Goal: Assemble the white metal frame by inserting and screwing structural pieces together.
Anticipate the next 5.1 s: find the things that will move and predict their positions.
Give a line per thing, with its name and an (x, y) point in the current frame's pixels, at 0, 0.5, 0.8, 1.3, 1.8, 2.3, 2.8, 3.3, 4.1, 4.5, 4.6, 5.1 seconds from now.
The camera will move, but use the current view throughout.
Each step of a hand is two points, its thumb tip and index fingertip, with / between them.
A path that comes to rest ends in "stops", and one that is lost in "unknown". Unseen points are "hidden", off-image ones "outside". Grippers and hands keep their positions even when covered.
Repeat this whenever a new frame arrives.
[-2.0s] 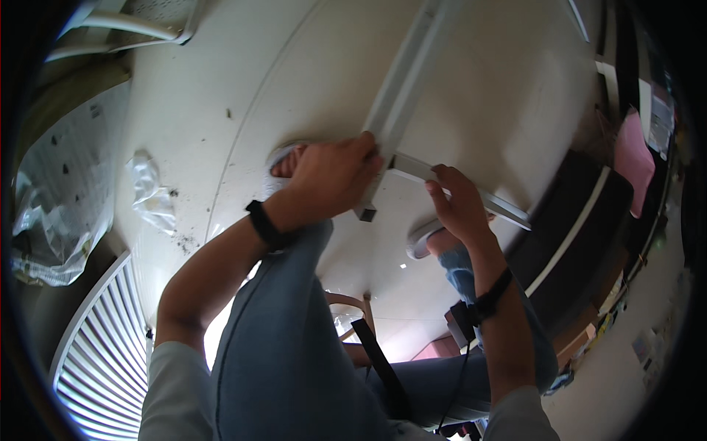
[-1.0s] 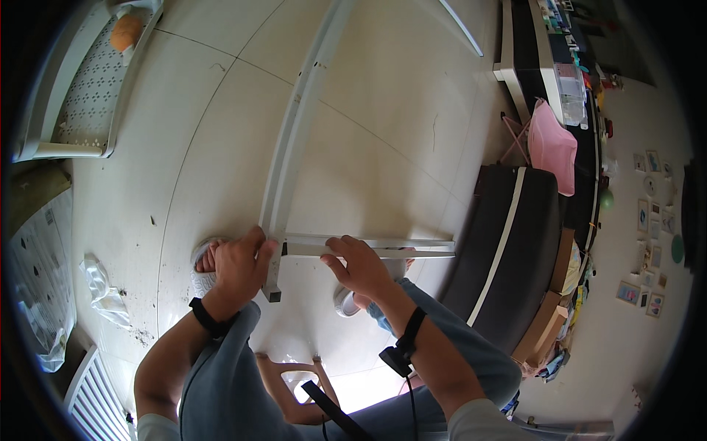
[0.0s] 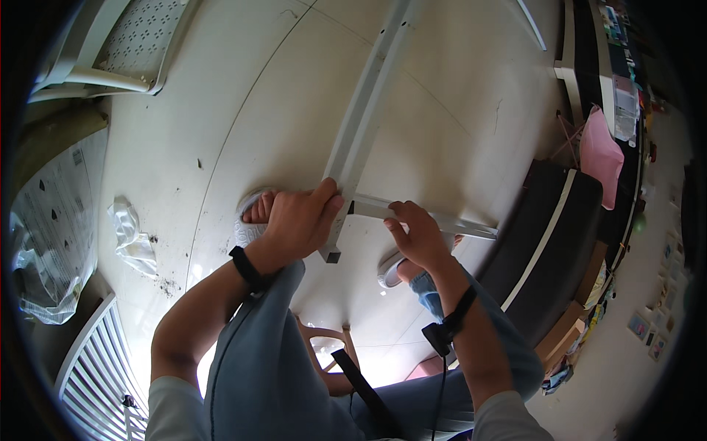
left hand: (340, 200)/(329, 201) (326, 193)/(318, 190) (338, 200)/(330, 199) (338, 197)/(328, 203) (336, 194)/(326, 201) (338, 202)/(327, 205) (334, 200)/(323, 204) (329, 201)/(322, 200) (330, 192)/(320, 196) (329, 196)/(321, 199) (330, 195)/(324, 199) (300, 169)/(293, 184)
right hand: (387, 220)/(393, 213) (393, 219)/(401, 213) (392, 222)/(399, 214) (392, 220)/(400, 211) (391, 221)/(401, 214) (391, 220)/(400, 214) (390, 219)/(398, 213) (387, 219)/(396, 212) (386, 220)/(394, 212) (386, 219)/(396, 211) (386, 219)/(396, 212) (400, 212)/(407, 202)

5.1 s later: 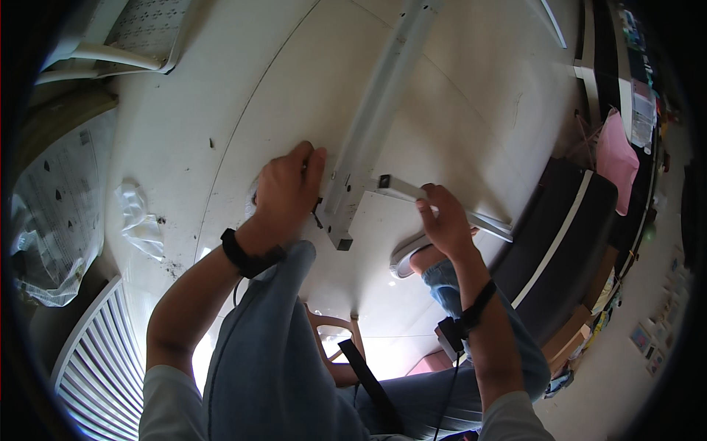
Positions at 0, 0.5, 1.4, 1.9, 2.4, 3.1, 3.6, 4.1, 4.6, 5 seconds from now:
short white metal tube: (453, 208) (467, 191) (466, 169) stops
small metal hex key: hidden (294, 150) (287, 134) (309, 148) (338, 167) (313, 168) (327, 176) stops
left hand: (317, 152)/(309, 167) (289, 147)/(280, 143) (285, 129)/(283, 125) (298, 154)/(310, 151) (326, 159)/(340, 156) (315, 184)/(316, 163) (321, 186)/(327, 171) (320, 180)/(325, 171) stops
right hand: (418, 201)/(425, 192) (427, 166)/(436, 159) (419, 183)/(426, 167) (407, 190)/(404, 170) (366, 203)/(363, 193) (368, 195)/(366, 188) (384, 195)/(381, 190) (409, 206)/(414, 185) (406, 205)/(409, 189) (405, 204)/(409, 189)

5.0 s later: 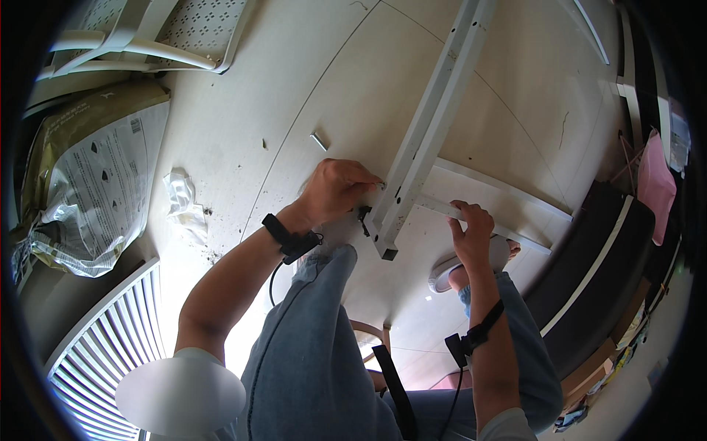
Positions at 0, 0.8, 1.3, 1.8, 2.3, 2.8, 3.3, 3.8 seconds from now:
left hand: (369, 189)/(378, 183) (388, 193)/(378, 198) (395, 183)/(389, 208) (393, 208)/(399, 196) (376, 190)/(369, 192) (396, 170)/(384, 169) (381, 197)/(384, 189) (380, 192)/(380, 181)

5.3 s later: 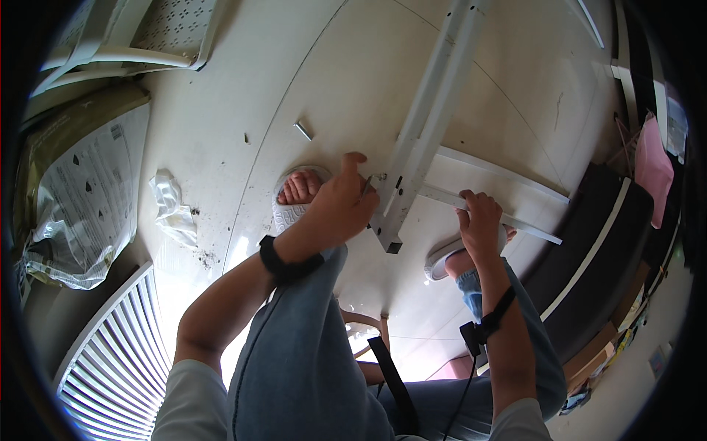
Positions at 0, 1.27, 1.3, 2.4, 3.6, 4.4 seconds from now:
small metal hex key: (369, 180) (370, 179) (374, 179) (364, 172) (372, 163) hidden
left hand: (364, 191)/(366, 161) (374, 201)/(378, 165) (374, 197)/(379, 165) (345, 192)/(357, 159) (348, 167)/(362, 122) (370, 170)/(361, 166)

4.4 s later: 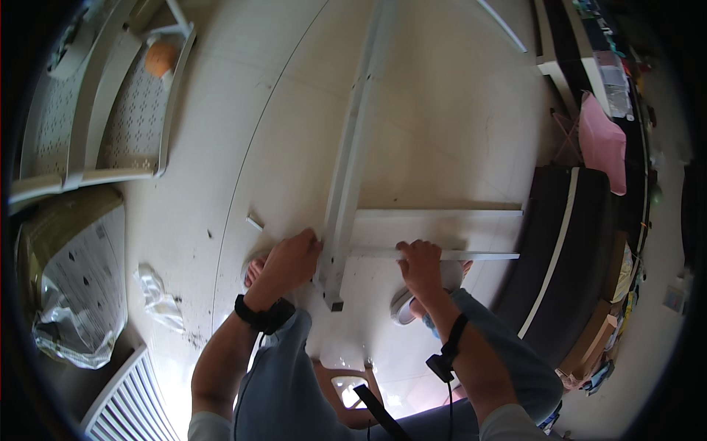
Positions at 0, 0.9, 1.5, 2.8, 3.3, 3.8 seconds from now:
short white metal tube: (435, 255) (448, 248) stops
left hand: (316, 245)/(308, 243) (267, 248)/(265, 255) (200, 311)/(203, 312) unknown
right hand: (396, 262)/(396, 248) (441, 209)/(445, 202) (479, 170)/(486, 172) unknown

